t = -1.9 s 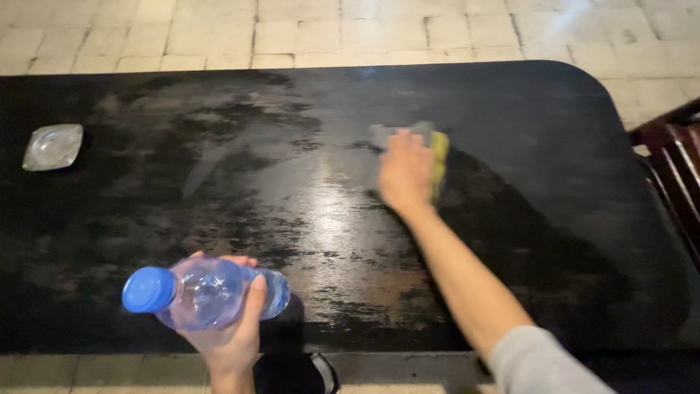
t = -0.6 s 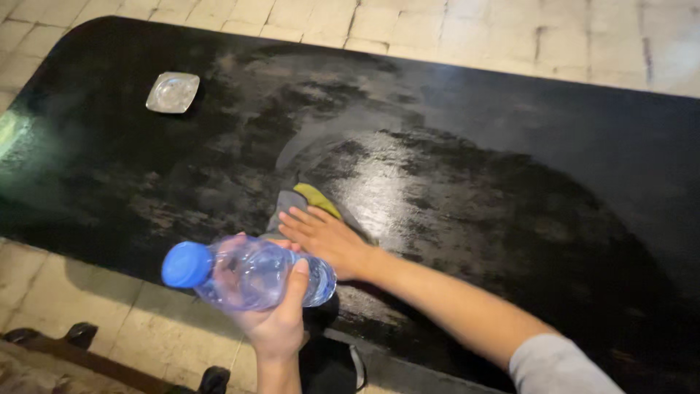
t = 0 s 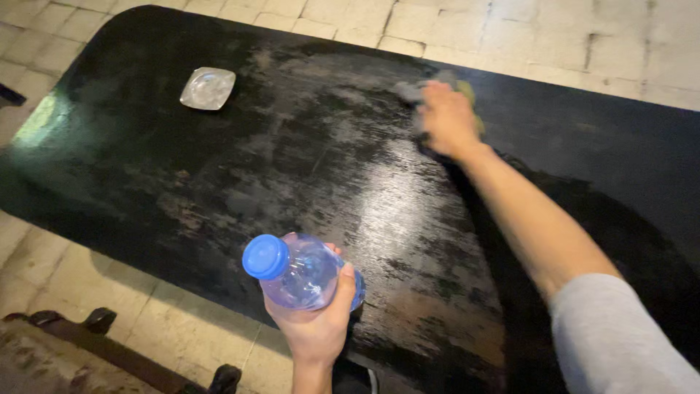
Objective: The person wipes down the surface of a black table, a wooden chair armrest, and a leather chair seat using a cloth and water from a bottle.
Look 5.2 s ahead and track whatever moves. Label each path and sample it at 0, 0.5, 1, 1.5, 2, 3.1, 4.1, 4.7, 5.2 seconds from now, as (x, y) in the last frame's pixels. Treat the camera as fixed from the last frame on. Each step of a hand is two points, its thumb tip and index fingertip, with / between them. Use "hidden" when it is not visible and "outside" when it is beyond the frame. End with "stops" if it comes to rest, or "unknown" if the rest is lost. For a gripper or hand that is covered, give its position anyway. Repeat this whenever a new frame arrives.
clear plastic water bottle with blue cap: (305, 274) (324, 278) (401, 261) (441, 267) (471, 261) (463, 258) outside (682, 388) (699, 383)
gray and yellow cleaning cloth: (443, 107) outside (594, 266) outside (604, 222) (562, 178) outside outside outside
left hand: (350, 267)/(295, 237) (369, 274)/(309, 245) (444, 265)/(400, 230) (479, 272)/(446, 233) (510, 273)/(475, 224) (505, 268)/(468, 225) outside (660, 386)/outside (683, 388)/outside
right hand: (424, 118)/(424, 98) outside (560, 257)/(574, 236) outside (580, 218)/(594, 198) (549, 178)/(547, 160) outside outside outside

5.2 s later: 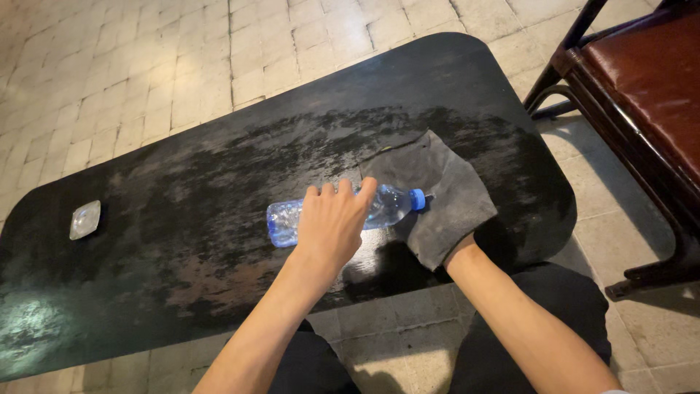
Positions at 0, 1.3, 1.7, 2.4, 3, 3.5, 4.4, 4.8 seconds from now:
clear plastic water bottle with blue cap: (343, 212) (253, 236) (274, 240) (276, 252) (275, 244) (269, 266) (249, 228) (229, 240)
gray and yellow cleaning cloth: (437, 197) (467, 117) (460, 95) (477, 68) (345, 144) (461, 60) (381, 71) (457, 51)
left hand: (345, 220)/(363, 187) (282, 237)/(251, 209) (307, 243)/(273, 211) (277, 254)/(272, 227) (307, 243)/(274, 217) (248, 262)/(261, 253) (228, 210)/(190, 210) (234, 220)/(202, 213)
right hand: (438, 169)/(412, 158) (434, 125)/(462, 96) (436, 100)/(452, 74) (454, 67)/(475, 47) (335, 161)/(331, 140) (439, 57)/(456, 37) (369, 84)/(375, 74) (435, 46)/(451, 25)

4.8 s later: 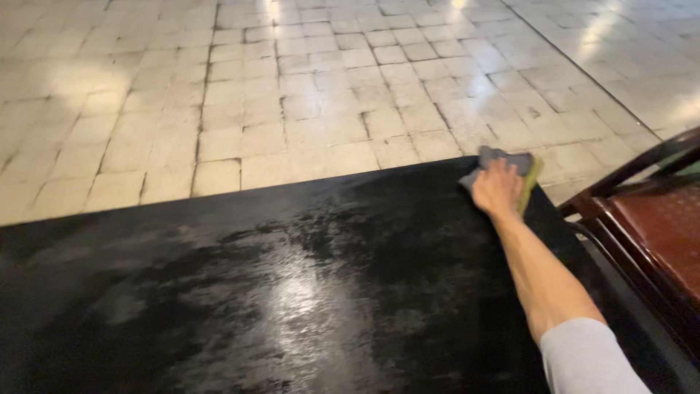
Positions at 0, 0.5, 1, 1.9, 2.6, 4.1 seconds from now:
gray and yellow cleaning cloth: (501, 180) (207, 266) (349, 265) (298, 279) (104, 327) (130, 197)
left hand: (224, 380)/(168, 364) outside outside outside outside outside
right hand: (479, 169)/(495, 153) (190, 296)/(184, 262) (339, 275)/(340, 246) (294, 299)/(289, 270) (97, 351)/(72, 324) (114, 218)/(124, 199)

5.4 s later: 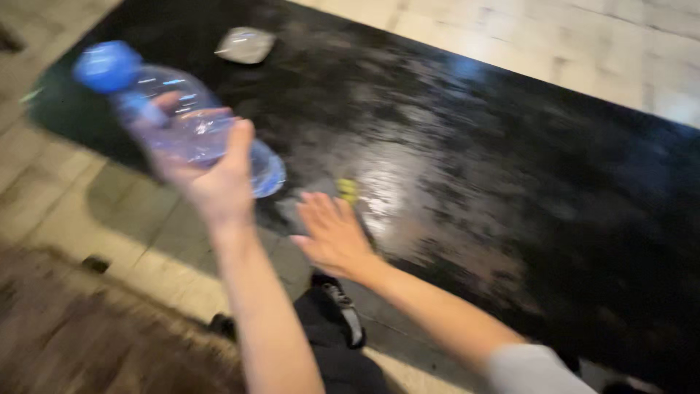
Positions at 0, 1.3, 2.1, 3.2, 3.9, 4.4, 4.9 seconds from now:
clear plastic water bottle with blue cap: (188, 123) (570, 202) outside outside outside outside outside
gray and yellow cleaning cloth: (323, 210) (526, 311) outside outside outside outside outside
left hand: (247, 122)/(176, 103) (594, 232)/(583, 164) outside outside outside outside outside
right hand: (300, 241)/(305, 204) (524, 304)/(525, 282) outside outside outside outside outside

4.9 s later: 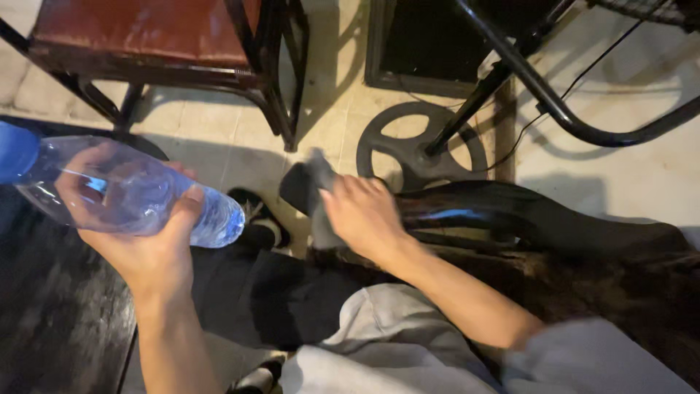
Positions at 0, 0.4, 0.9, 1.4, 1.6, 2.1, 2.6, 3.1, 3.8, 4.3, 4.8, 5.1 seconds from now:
clear plastic water bottle with blue cap: (126, 192) (150, 171) (170, 185) (201, 181) (225, 165) (188, 178) (179, 197) (199, 187) (160, 245) outside outside outside
gray and yellow cleaning cloth: (334, 200) (438, 185) (437, 161) (480, 214) (565, 230) (541, 220) (400, 201) (534, 220) (437, 191) (53, 311) outside outside
left hand: (198, 192)/(114, 161) (217, 178)/(141, 137) (231, 189)/(165, 151) (260, 190)/(205, 151) (280, 179)/(226, 134) (253, 192)/(195, 154) (244, 205)/(182, 166) (261, 198)/(203, 156) (222, 243)/(152, 205) outside outside outside
right hand: (325, 197)/(337, 189) (445, 169)/(443, 181) (418, 131)/(403, 137) (460, 177)/(442, 165) (529, 223)/(537, 190) (545, 194)/(545, 193) (356, 191)/(356, 179) (536, 200)/(549, 186) (422, 207)/(419, 181) (18, 239)/(10, 254) outside outside

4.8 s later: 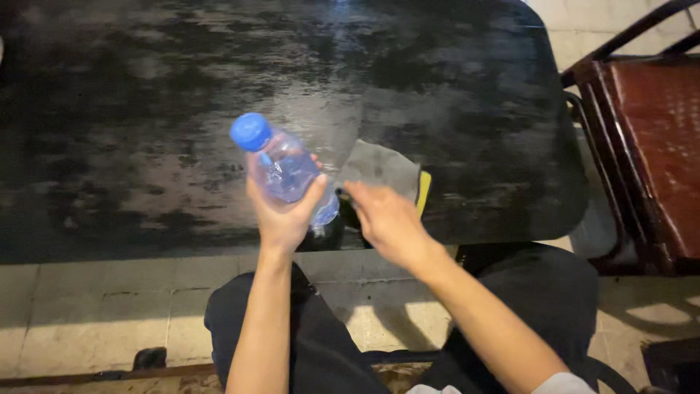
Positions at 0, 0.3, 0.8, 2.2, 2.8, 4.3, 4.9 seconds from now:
clear plastic water bottle with blue cap: (284, 169) (233, 189) (238, 183) (267, 173) (393, 206) (689, 358) outside
gray and yellow cleaning cloth: (383, 178) (364, 198) (357, 198) (384, 205) outside outside outside
left hand: (325, 178)/(284, 141) (275, 192)/(226, 160) (279, 187)/(233, 155) (306, 179)/(266, 146) (415, 221)/(401, 178) outside outside
right hand: (358, 209)/(348, 186) (340, 236)/(332, 213) (359, 174)/(367, 147) (386, 186)/(375, 170) outside outside outside

